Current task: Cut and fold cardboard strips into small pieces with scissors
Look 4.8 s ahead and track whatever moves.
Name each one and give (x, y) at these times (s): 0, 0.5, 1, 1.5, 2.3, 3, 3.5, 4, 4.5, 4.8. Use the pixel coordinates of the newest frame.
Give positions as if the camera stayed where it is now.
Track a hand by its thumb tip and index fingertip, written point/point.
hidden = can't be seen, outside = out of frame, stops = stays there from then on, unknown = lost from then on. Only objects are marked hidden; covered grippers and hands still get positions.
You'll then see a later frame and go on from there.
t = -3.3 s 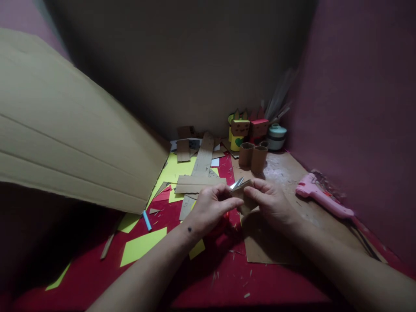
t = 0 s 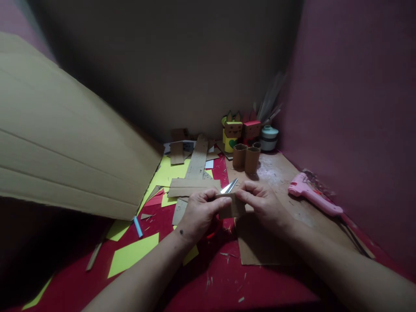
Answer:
small printed cardboard piece: (231, 203) (228, 202) (224, 201) (224, 199) (225, 203) (227, 198) (223, 203) (229, 191) (227, 194) (226, 199)
left hand: (231, 200)/(224, 207) (227, 193)/(222, 202) (222, 192)/(217, 200) (220, 188)/(216, 203) (224, 195)/(221, 198) (225, 195)/(225, 194) (228, 196)/(225, 198) (234, 200)/(222, 216) (229, 192)/(219, 205) (225, 190)/(218, 199)
right hand: (234, 191)/(238, 200) (225, 202)/(222, 203) (223, 208)/(222, 215) (225, 209)/(222, 216) (226, 203)/(218, 203) (226, 204)/(223, 213) (225, 206)/(225, 214) (231, 196)/(230, 209) (228, 201)/(225, 207) (227, 203)/(228, 212)

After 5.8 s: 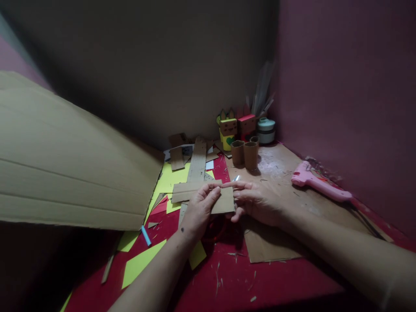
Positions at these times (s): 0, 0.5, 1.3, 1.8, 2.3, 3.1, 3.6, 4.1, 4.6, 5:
small printed cardboard piece: (223, 199) (220, 199) (221, 208) (220, 210) (222, 210) (234, 215) (235, 212) (232, 212) (233, 204) (232, 206)
left hand: (223, 187)/(224, 187) (216, 183)/(221, 186) (217, 184)/(223, 190) (214, 184)/(215, 191) (218, 185)/(221, 193) (232, 206)/(221, 207) (239, 218)/(233, 201) (233, 202)/(232, 198) (229, 200)/(227, 201) (226, 198)/(221, 202)
right hand: (233, 201)/(220, 187) (231, 197)/(223, 187) (231, 211)/(228, 195) (232, 211)/(229, 196) (243, 206)/(235, 206) (246, 201)/(226, 194) (238, 201)/(223, 192) (229, 210)/(226, 197) (229, 204)/(230, 187) (232, 209)/(221, 187)

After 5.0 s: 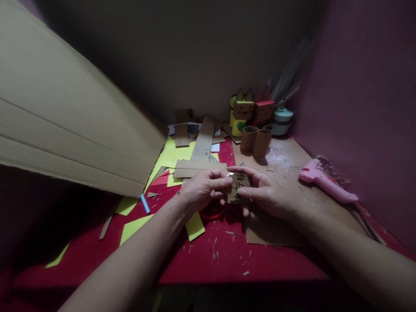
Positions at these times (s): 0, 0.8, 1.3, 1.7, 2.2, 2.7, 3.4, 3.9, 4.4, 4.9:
small printed cardboard piece: (238, 188) (234, 183) (238, 190) (238, 193) (234, 192) (234, 182) (237, 185) (234, 179) (235, 183) (246, 195)
left hand: (234, 179)/(227, 183) (237, 181)/(228, 180) (238, 184)/(233, 185) (238, 186)/(233, 190) (235, 174)/(236, 184) (243, 183)/(239, 180) (240, 183)/(242, 189) (234, 172)/(236, 188) (236, 173)/(238, 190) (247, 185)/(246, 199)
right hand: (238, 191)/(229, 169) (243, 179)/(231, 170) (244, 186)/(231, 177) (241, 189)/(230, 180) (237, 183)/(229, 173) (241, 175)/(242, 172) (240, 176)/(238, 174) (242, 171)/(236, 189) (238, 175)/(239, 196) (245, 171)/(241, 193)

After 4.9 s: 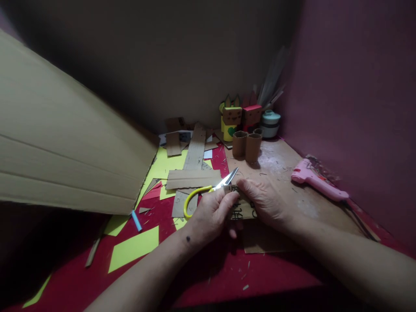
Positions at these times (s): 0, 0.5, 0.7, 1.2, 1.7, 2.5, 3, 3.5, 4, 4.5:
small printed cardboard piece: (239, 204) (230, 193) (232, 187) (234, 190) (235, 195) (236, 199) (236, 201) (226, 186) (232, 196) (231, 183)
left hand: (239, 193)/(239, 208) (229, 183)/(234, 200) (238, 195)/(236, 202) (233, 192)/(232, 202) (238, 197)/(230, 207) (229, 185)/(228, 203) (232, 188)/(229, 200) (233, 189)/(225, 202) (237, 196)/(235, 204) (233, 191)/(232, 198)
right hand: (235, 179)/(234, 203) (228, 189)/(233, 210) (230, 186)/(235, 204) (239, 173)/(241, 205) (236, 177)/(236, 201) (238, 178)/(235, 197) (235, 179)/(239, 199) (232, 186)/(243, 205) (236, 186)/(234, 198) (231, 185)/(229, 184)

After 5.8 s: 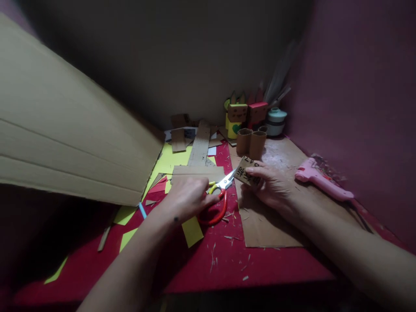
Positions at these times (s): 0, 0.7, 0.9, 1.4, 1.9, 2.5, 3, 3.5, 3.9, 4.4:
small printed cardboard piece: (249, 172) (259, 165) (263, 162) (265, 160) (263, 162) stops
scissors with red and yellow handles: (219, 186) (215, 176) (215, 174) (228, 185) (230, 186) stops
left hand: (221, 196)/(210, 197) (216, 190)/(215, 180) (218, 190)/(219, 175) (224, 201)/(229, 177) (228, 203)/(232, 180) (232, 201)/(238, 183) unknown
right hand: (244, 170)/(246, 165) (254, 165)/(254, 160) (256, 160)/(257, 157) (257, 158)/(259, 155) (256, 163)/(259, 158) (255, 164)/(260, 160) (255, 164)/(257, 159) (254, 164)/(256, 158) stops

